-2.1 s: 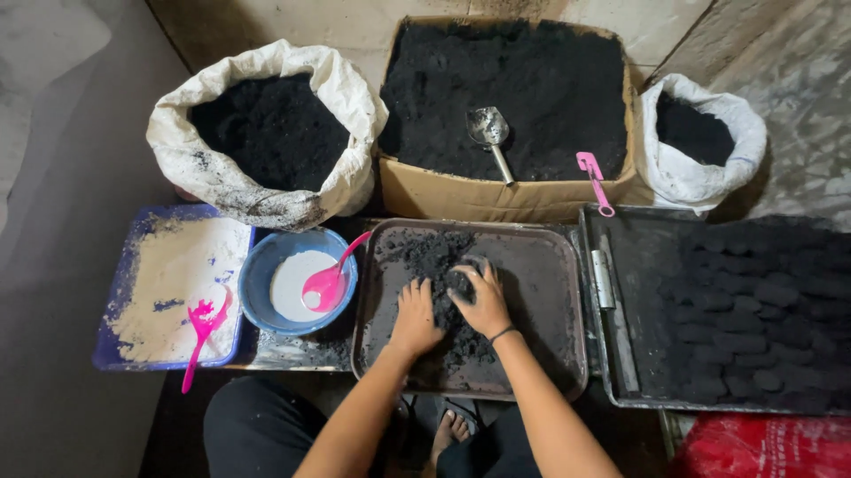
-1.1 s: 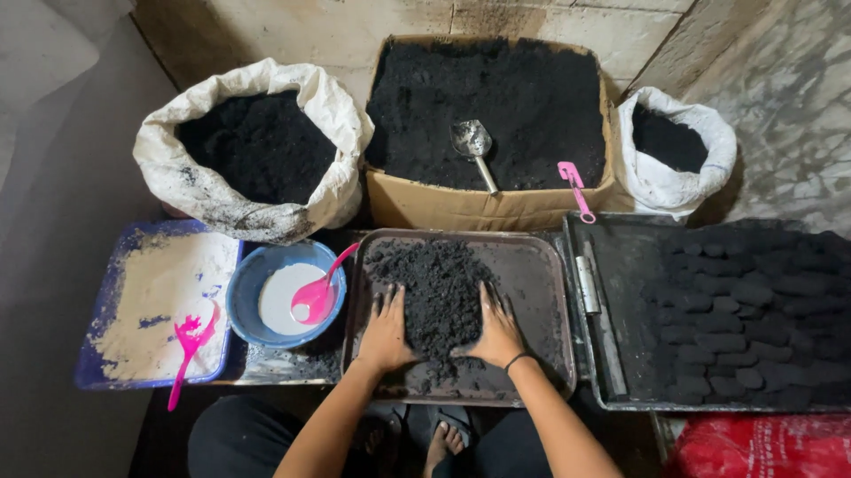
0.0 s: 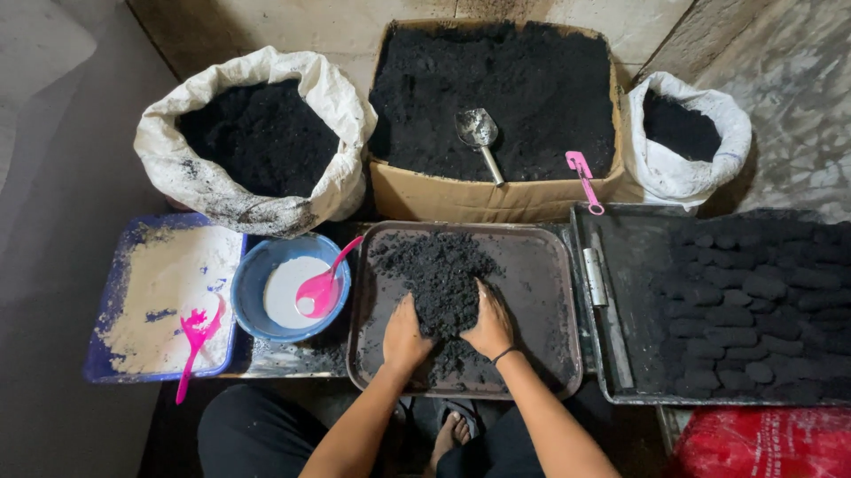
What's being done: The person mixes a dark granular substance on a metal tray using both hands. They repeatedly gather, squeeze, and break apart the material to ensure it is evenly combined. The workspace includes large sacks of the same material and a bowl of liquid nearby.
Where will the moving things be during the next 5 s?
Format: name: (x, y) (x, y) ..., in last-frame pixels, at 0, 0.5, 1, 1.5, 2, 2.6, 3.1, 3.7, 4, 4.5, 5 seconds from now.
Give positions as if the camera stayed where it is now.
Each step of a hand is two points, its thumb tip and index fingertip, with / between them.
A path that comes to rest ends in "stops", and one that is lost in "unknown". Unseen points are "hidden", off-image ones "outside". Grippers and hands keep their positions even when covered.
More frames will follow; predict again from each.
left hand: (429, 339)/(410, 295) (430, 340)/(413, 296) (436, 339)/(416, 293) (442, 335)/(414, 292) (434, 340)/(434, 265) (451, 295)/(428, 260) (438, 302)/(426, 259) (434, 314)/(422, 246) (447, 315)/(420, 251) (440, 314)/(423, 270) (431, 321)/(419, 265)
right hand: (461, 333)/(477, 280) (466, 325)/(478, 290) (462, 323)/(478, 286) (456, 315)/(471, 287) (452, 325)/(474, 268) (450, 292)/(457, 248) (466, 296)/(476, 260) (433, 305)/(457, 237) (434, 301)/(455, 247) (452, 297)/(454, 260) (470, 306)/(477, 260)

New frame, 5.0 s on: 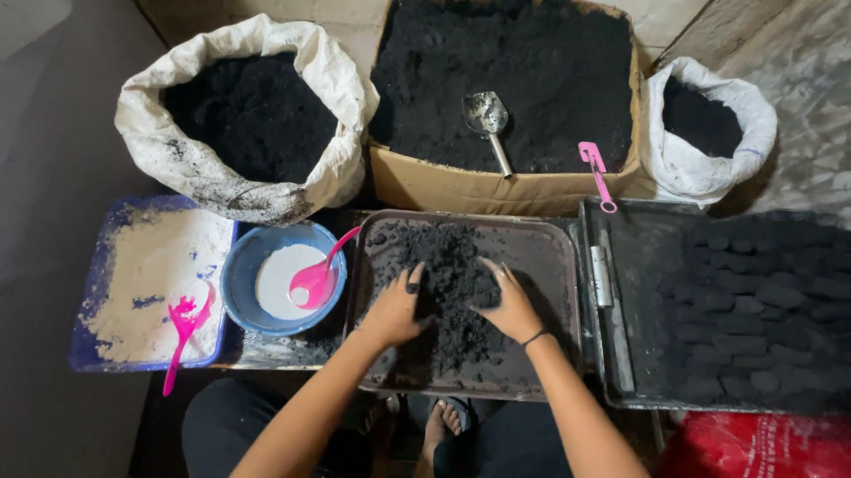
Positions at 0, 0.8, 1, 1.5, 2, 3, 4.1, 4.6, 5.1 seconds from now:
left hand: (430, 322)/(420, 262) (424, 333)/(424, 261) (420, 329)/(425, 263) (418, 326)/(424, 272) (426, 315)/(426, 276) (418, 353)/(415, 266) (424, 320)/(424, 274) (420, 339)/(420, 274) (388, 350)/(396, 286)
right hand: (471, 307)/(481, 259) (455, 332)/(464, 254) (456, 325)/(459, 257) (459, 322)/(456, 266) (460, 316)/(464, 269) (458, 338)/(476, 263) (463, 297)/(455, 272) (482, 333)/(493, 264) (488, 361)/(497, 289)

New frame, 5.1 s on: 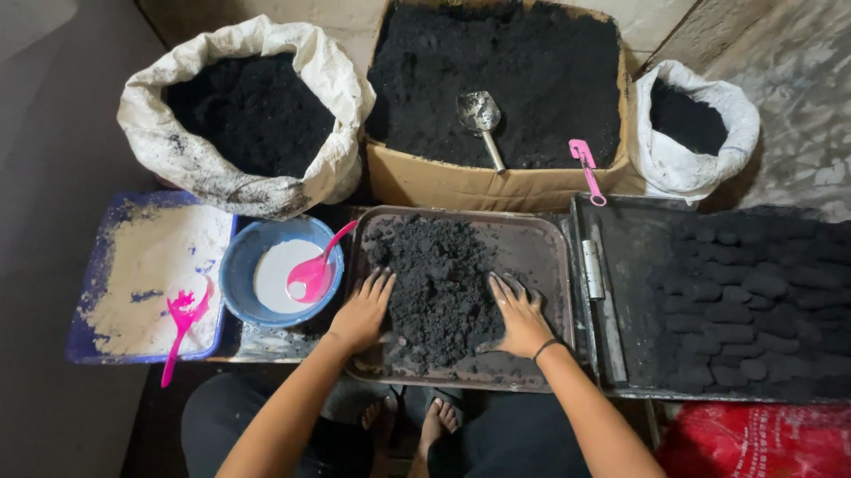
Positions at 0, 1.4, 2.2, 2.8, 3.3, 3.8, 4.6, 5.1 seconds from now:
left hand: (384, 340)/(392, 277) (430, 327)/(413, 289) (424, 350)/(417, 269) (450, 331)/(417, 285) (434, 323)/(421, 287) (442, 318)/(424, 275) (446, 292)/(415, 225) (447, 328)/(435, 264)
right hand: (482, 351)/(490, 280) (469, 321)/(473, 283) (449, 321)/(479, 263) (441, 321)/(467, 269) (447, 313)/(467, 280) (468, 285)/(474, 258) (430, 249)/(432, 225) (443, 307)/(442, 267)

